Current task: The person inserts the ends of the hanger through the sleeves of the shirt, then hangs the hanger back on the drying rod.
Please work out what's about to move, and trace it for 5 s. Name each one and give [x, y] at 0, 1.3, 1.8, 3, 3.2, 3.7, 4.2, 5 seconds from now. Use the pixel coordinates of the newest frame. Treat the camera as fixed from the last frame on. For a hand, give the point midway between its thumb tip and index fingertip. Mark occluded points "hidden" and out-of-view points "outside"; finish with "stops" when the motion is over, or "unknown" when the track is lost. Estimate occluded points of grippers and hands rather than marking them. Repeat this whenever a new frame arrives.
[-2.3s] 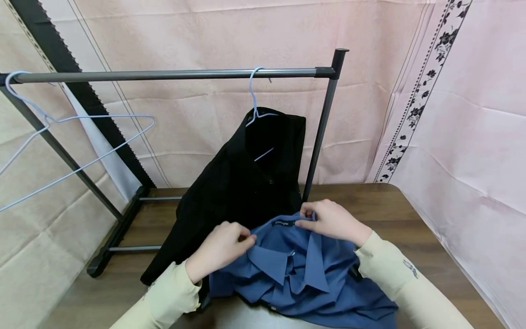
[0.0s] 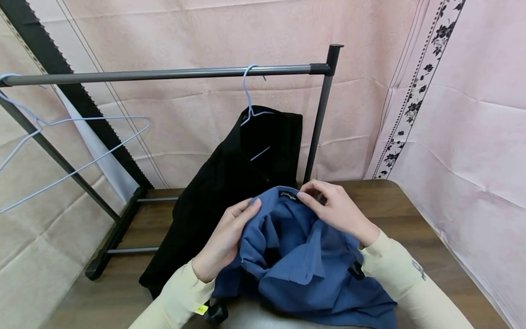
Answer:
blue collared shirt: [304, 265] [303, 261] [302, 261] [301, 257] [304, 256] [308, 258] stops
left hand: [262, 206] [252, 202] [240, 204] [251, 198] [250, 201] [255, 201] [215, 187] [10, 124]
right hand: [298, 196] [317, 211] [331, 198] [330, 188] [332, 186] [329, 177] [326, 176] [331, 172]

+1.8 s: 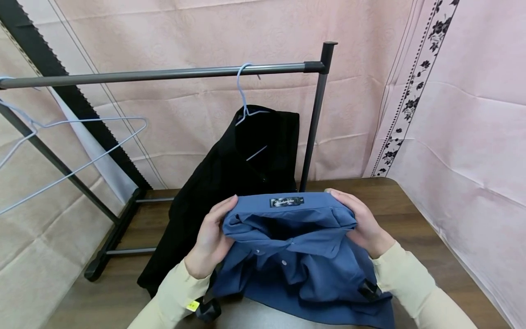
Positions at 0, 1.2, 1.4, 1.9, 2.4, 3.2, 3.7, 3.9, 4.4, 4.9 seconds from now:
light blue wire hanger: [53, 149] [53, 149] [53, 149] [53, 149] [53, 149] [53, 149] [53, 149] [47, 152] [59, 149] [67, 145]
left hand: [235, 204] [247, 198] [246, 201] [251, 201] [208, 188] [3, 126] outside [9, 176] [46, 189] [33, 180]
right hand: [326, 197] [326, 187] [327, 185] [325, 176] [322, 175] [326, 171] [325, 172] stops

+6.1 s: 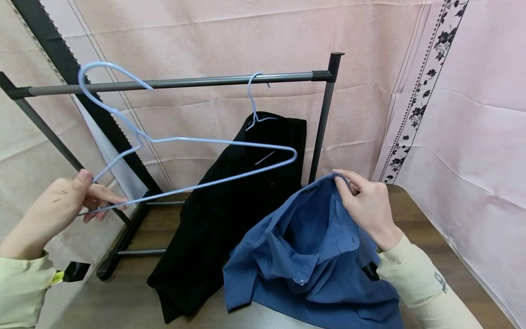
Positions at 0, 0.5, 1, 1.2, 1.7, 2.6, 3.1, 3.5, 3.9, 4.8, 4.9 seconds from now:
blue collared shirt: [312, 256] [312, 255] [310, 254] [310, 255] [312, 256] [324, 256] [329, 255] [328, 257] [331, 256] stops
light blue wire hanger: [160, 164] [221, 197] [246, 194] [253, 198] [283, 207] [282, 212] [292, 217] [296, 219] [291, 219] [297, 224] [301, 224]
left hand: [107, 188] [159, 218] [189, 223] [200, 226] [231, 235] [238, 241] [244, 247] [248, 245] stops
right hand: [334, 175] [333, 173] [330, 172] [330, 172] [316, 174] [366, 171] [357, 178] [312, 188] [363, 161] [376, 187] [365, 186]

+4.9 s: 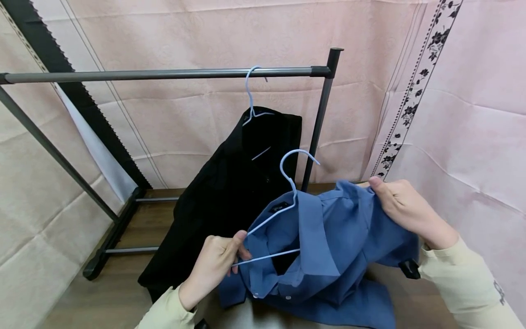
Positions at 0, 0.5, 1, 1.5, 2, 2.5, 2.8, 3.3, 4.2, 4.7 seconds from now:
blue collared shirt: [330, 256] [325, 261] [325, 264] [321, 259] [321, 255] [320, 253] [317, 254] [313, 253] stops
light blue wire hanger: [299, 221] [311, 221] [320, 223] [331, 212] [334, 206] [338, 204] [340, 205] stops
left hand: [244, 247] [253, 243] [260, 240] [240, 218] [268, 233] [265, 233] [249, 227] [237, 218] [250, 233] [251, 207]
right hand: [362, 184] [319, 192] [312, 193] [329, 179] [336, 170] [340, 166] [341, 167] [339, 171] [334, 174] [336, 176]

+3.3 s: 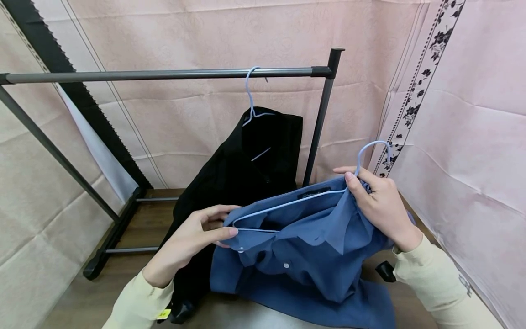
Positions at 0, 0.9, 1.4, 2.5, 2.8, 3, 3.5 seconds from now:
light blue wire hanger: [339, 208] [337, 208] [339, 210] [317, 215] [312, 217] [298, 210] [283, 211]
left hand: [236, 219] [249, 234] [251, 208] [276, 230] [268, 227] [257, 223] [238, 226]
right hand: [340, 172] [335, 175] [337, 177] [311, 188] [311, 190] [331, 184] [390, 186]

